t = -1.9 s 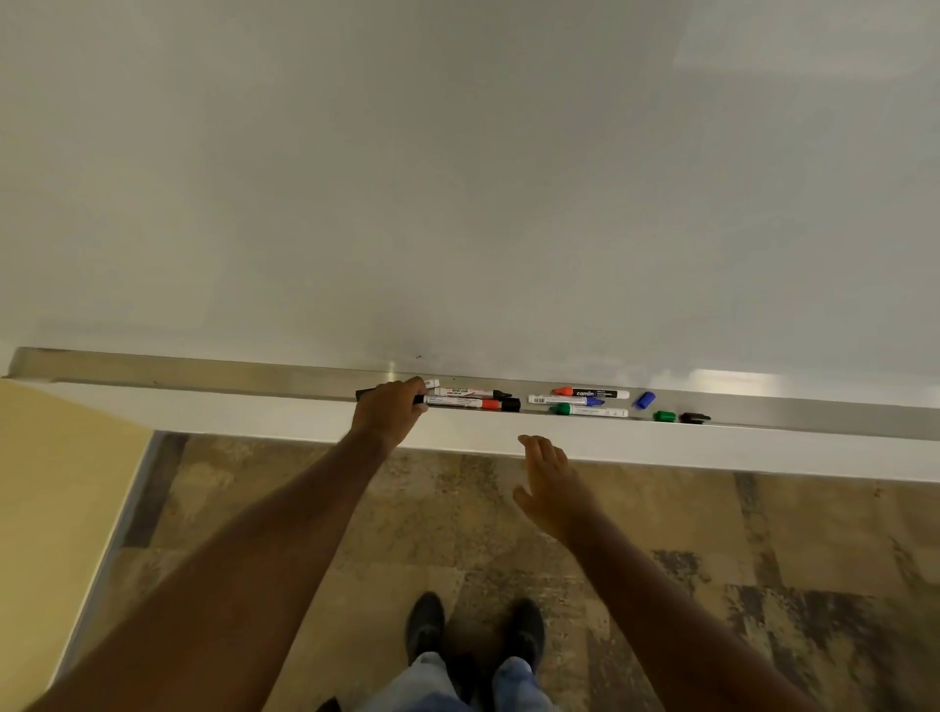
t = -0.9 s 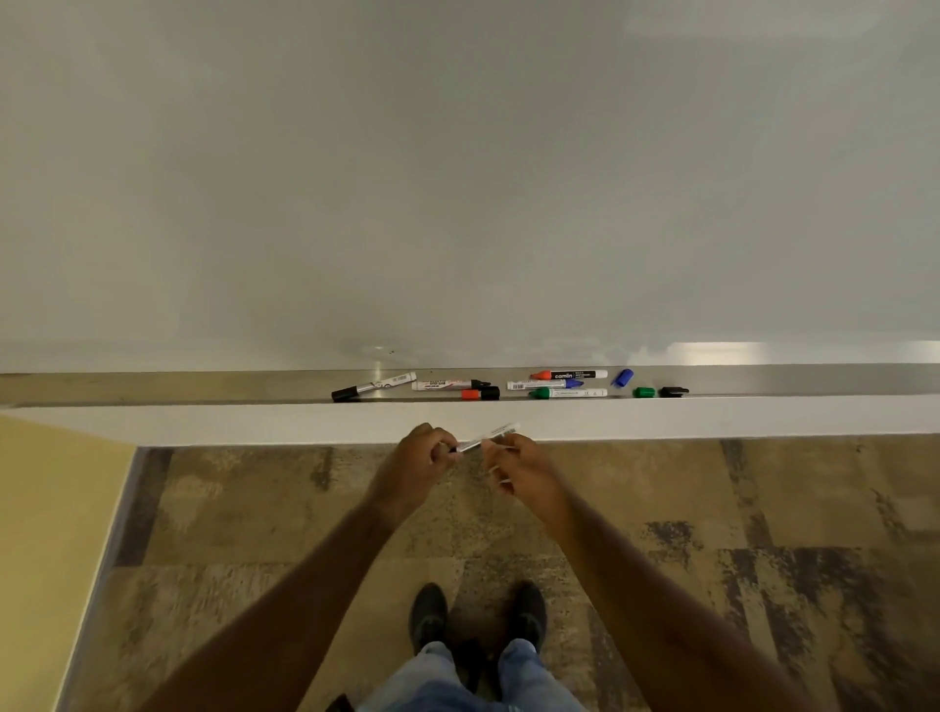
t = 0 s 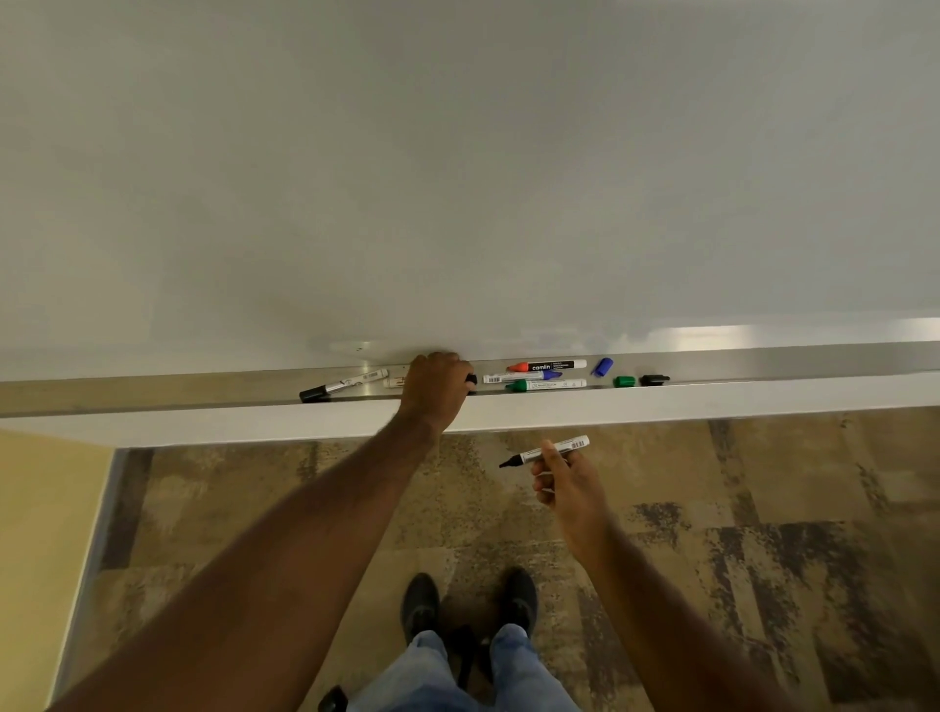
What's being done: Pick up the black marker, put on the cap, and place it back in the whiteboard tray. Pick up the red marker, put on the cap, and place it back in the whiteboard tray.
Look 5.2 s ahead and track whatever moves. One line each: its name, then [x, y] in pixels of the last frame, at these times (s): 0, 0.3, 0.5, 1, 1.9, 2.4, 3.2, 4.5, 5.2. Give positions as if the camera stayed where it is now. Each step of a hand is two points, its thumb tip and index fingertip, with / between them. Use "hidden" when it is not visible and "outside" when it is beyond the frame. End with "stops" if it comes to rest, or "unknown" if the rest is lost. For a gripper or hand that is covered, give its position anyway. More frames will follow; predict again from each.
black whiteboard marker: [548, 451] [555, 446] [563, 433] [527, 422] [467, 447] [463, 442] [420, 368] [432, 368] [432, 368]
black whiteboard marker: [399, 383] [399, 383] [399, 383] [399, 383] [399, 383] [399, 383] [399, 383] [411, 384] [463, 456]
black marker cap: [472, 385] [473, 379] [482, 394] [451, 414] [419, 428] [415, 422] [384, 371] [396, 371] [396, 371]
left hand: [473, 373]/[467, 373] [477, 378]/[479, 374] [484, 398]/[489, 386] [443, 414]/[441, 403] [439, 436]/[408, 413] [439, 430]/[406, 410] [388, 369]/[375, 371] [401, 386]/[398, 379] [457, 458]/[455, 461]
right hand: [548, 446]/[533, 464] [556, 442]/[541, 455] [565, 427]/[548, 436] [530, 418]/[512, 427] [461, 444]/[458, 440] [457, 440]/[450, 437] [503, 470]/[495, 469] [497, 465]/[488, 466] [474, 448]/[467, 461]

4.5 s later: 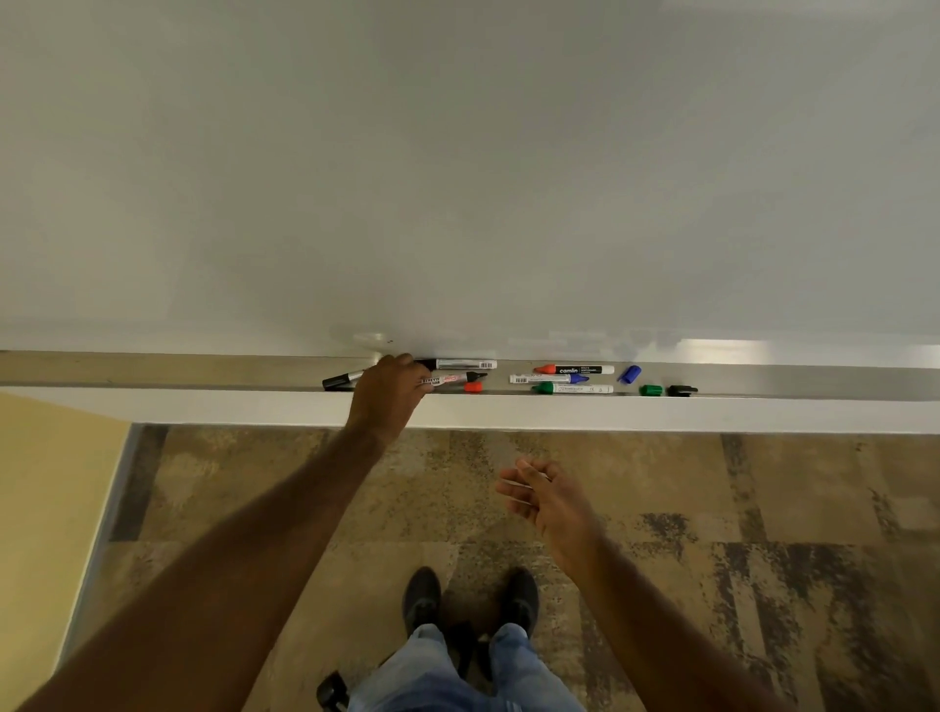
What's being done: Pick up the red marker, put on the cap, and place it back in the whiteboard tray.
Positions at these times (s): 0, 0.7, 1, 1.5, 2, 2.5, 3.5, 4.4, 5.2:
black whiteboard marker: [445, 379] [498, 456] [530, 467] [573, 488] [607, 507] [613, 511] [481, 476] [453, 457] [414, 389]
black marker cap: [681, 391] [681, 391] [681, 391] [681, 391] [685, 390] [689, 389] [449, 432] [430, 433] [381, 384]
left hand: [429, 380]/[425, 373] [483, 456]/[480, 459] [486, 408]/[484, 410] [606, 395]/[603, 393] [681, 399]/[689, 389] [676, 385]/[686, 387] [439, 419]/[437, 409] [446, 443]/[423, 417] [381, 377]/[372, 377]
right hand: [522, 465]/[511, 466] [500, 447]/[492, 459] [530, 453]/[521, 469] [574, 472]/[560, 482] [604, 485]/[593, 504] [611, 494]/[600, 512] [474, 471]/[466, 488] [440, 459]/[453, 457] [457, 417]/[471, 394]

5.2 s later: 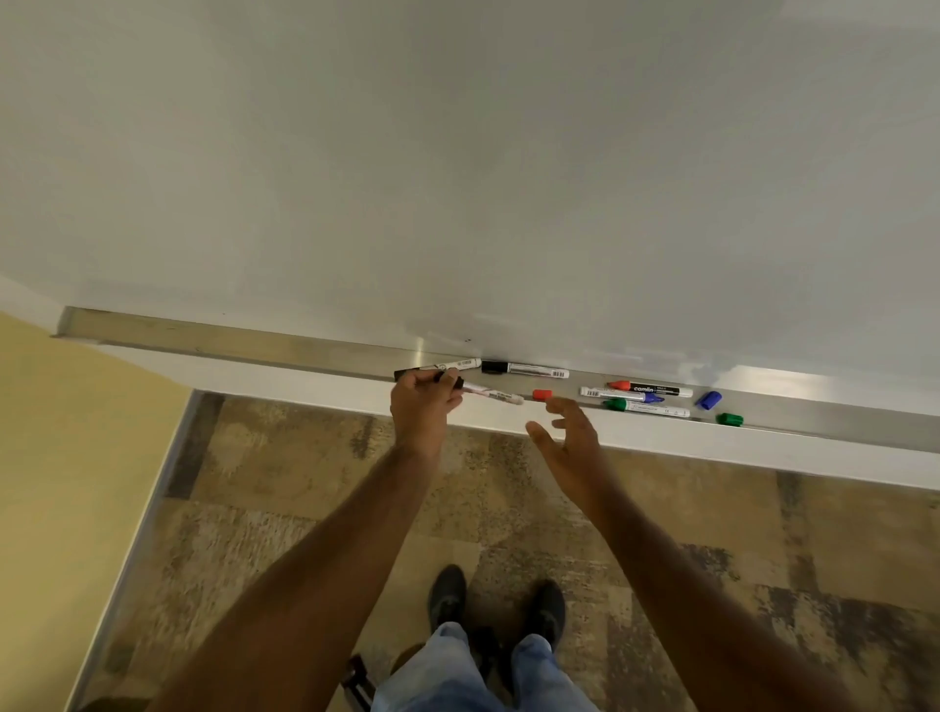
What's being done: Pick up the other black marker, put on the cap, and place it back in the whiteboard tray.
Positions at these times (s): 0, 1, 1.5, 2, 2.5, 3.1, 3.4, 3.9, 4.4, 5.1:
black whiteboard marker: [439, 367] [435, 372] [452, 400] [513, 480] [553, 486] [599, 502] [601, 507] [523, 405] [485, 374] [494, 379]
left hand: [455, 375]/[444, 374] [413, 374]/[409, 369] [431, 406]/[436, 396] [495, 477]/[503, 468] [531, 479]/[536, 467] [613, 498]/[606, 492] [613, 504]/[605, 504] [511, 403]/[512, 399] [473, 377]/[468, 369] [459, 384]/[450, 366]
right hand: [530, 425]/[543, 402] [547, 491]/[541, 483] [527, 481]/[526, 461] [505, 480]/[507, 468] [554, 488]/[546, 476] [591, 509]/[590, 471] [599, 516]/[597, 472] [593, 477]/[604, 424] [553, 427]/[565, 399] [544, 392]/[550, 376]

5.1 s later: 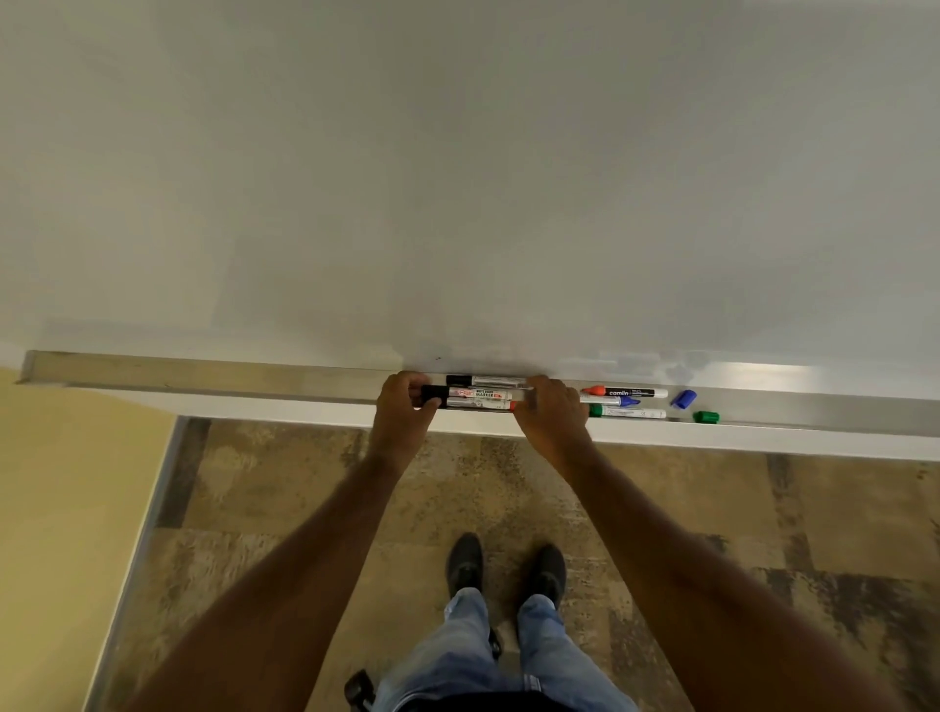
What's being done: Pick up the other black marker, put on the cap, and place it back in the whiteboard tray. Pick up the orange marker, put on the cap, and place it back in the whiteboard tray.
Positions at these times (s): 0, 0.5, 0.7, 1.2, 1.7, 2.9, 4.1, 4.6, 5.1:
black marker cap: [458, 380] [439, 380] stops
orange marker with black label: [627, 392] [627, 392] [627, 392] [627, 392] [627, 392] [600, 406] [548, 436] [528, 434] [533, 423]
orange marker cap: [514, 405] [514, 405] [514, 405] [523, 404] [529, 437] [523, 434] [506, 425] [489, 412] [487, 404]
left hand: [434, 402]/[424, 384] [434, 400]/[425, 378] [434, 401]/[426, 377] [429, 407]/[423, 384] [532, 439]/[534, 429] [521, 434]/[520, 426] [505, 423]/[507, 406] [534, 429]/[487, 396] [521, 421]/[485, 392]
right hand: [519, 404]/[525, 387] [512, 415]/[516, 394] [520, 419]/[523, 394] [526, 409]/[524, 400] [540, 440]/[546, 435] [631, 414]/[631, 407] [572, 444]/[571, 430] [542, 451]/[548, 436] [553, 435]/[559, 432]

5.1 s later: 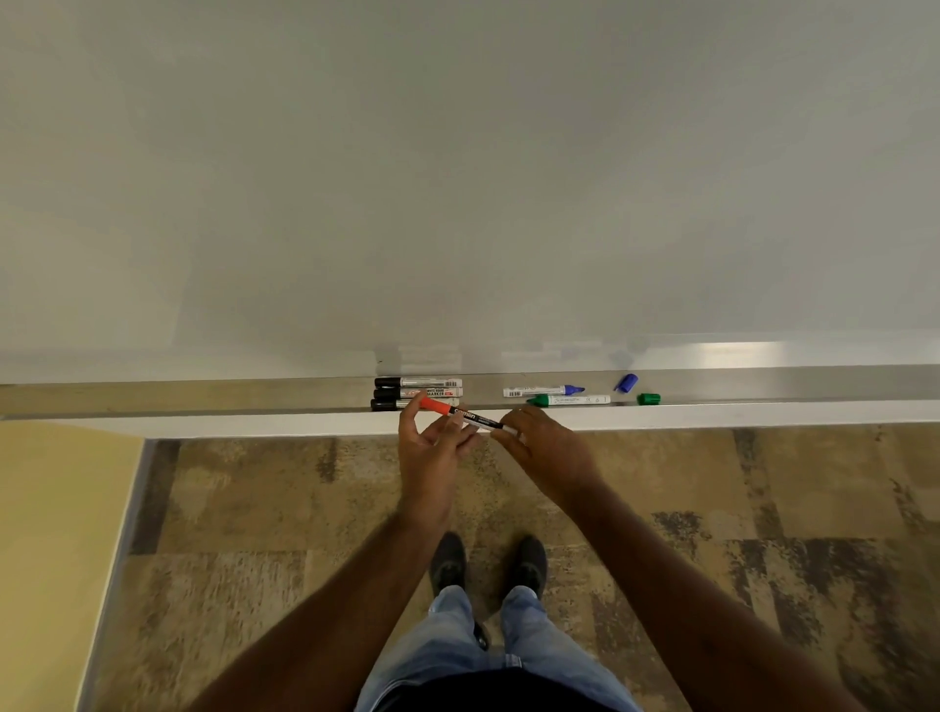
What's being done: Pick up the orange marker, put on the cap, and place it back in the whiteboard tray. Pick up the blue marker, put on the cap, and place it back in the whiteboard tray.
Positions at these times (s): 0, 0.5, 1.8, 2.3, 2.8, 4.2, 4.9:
orange marker with black label: [474, 418] [539, 379] [527, 392] stops
orange marker cap: [430, 404] [499, 379] hidden [490, 402] stops
blue whiteboard marker: [543, 391] [543, 391] [541, 389] [525, 406] [509, 441] [504, 440] [514, 429]
blue marker cap: [627, 383] [627, 383] [624, 378] [607, 386] [563, 405] [524, 405] [479, 416]
left hand: [462, 418]/[426, 392] [449, 465]/[437, 414] [517, 391]/[508, 388] [499, 416]/[494, 410] [489, 458]/[480, 453] [493, 470]/[487, 471] [468, 405]/[469, 405]
right hand: [494, 429]/[502, 425] [563, 383]/[565, 381] [619, 381]/[635, 378] [598, 392]/[608, 381] [557, 408]/[561, 400] [503, 428]/[525, 395] [520, 431]/[513, 419]

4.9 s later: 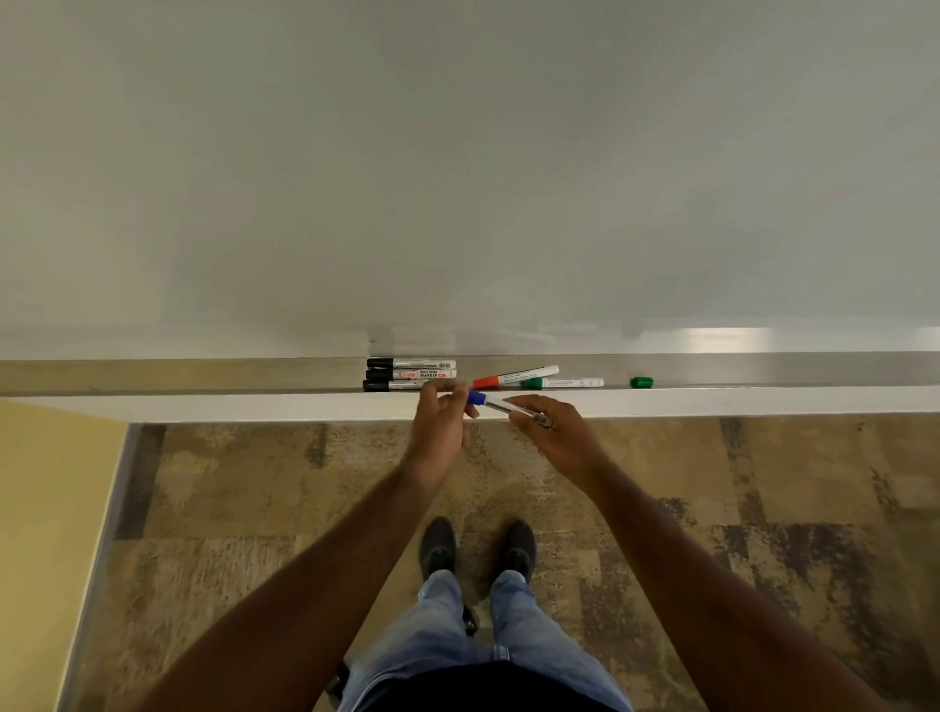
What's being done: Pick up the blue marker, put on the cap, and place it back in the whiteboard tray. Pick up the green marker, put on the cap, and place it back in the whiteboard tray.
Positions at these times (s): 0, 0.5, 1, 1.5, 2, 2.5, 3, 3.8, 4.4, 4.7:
blue whiteboard marker: [508, 410] [516, 366] stops
blue marker cap: [473, 396] [483, 369] [477, 374] stops
green whiteboard marker: [562, 383] [562, 383] [567, 383] [535, 411] [499, 420] [479, 413] [484, 424] [478, 433] [474, 430] [468, 418]
green marker cap: [642, 383] [642, 383] [642, 383] [642, 383] [642, 383] [638, 382] [550, 404] [506, 410] [493, 406] [467, 376]
left hand: [462, 385]/[463, 386] [469, 370]/[474, 370] [473, 384]/[464, 371] [512, 416]/[507, 404] [493, 406]/[492, 409] [481, 406]/[485, 412] [485, 421]/[492, 418] [483, 428]/[490, 426] [473, 426]/[483, 429] [461, 401]/[474, 401]
right hand: [514, 412]/[507, 400] [575, 392]/[578, 376] [584, 395]/[583, 375] [550, 424]/[548, 414] [600, 411]/[599, 388] [645, 394]/[637, 377] [543, 408]/[542, 400] [502, 413]/[508, 401] [487, 422]/[498, 396] [488, 420]/[499, 405]

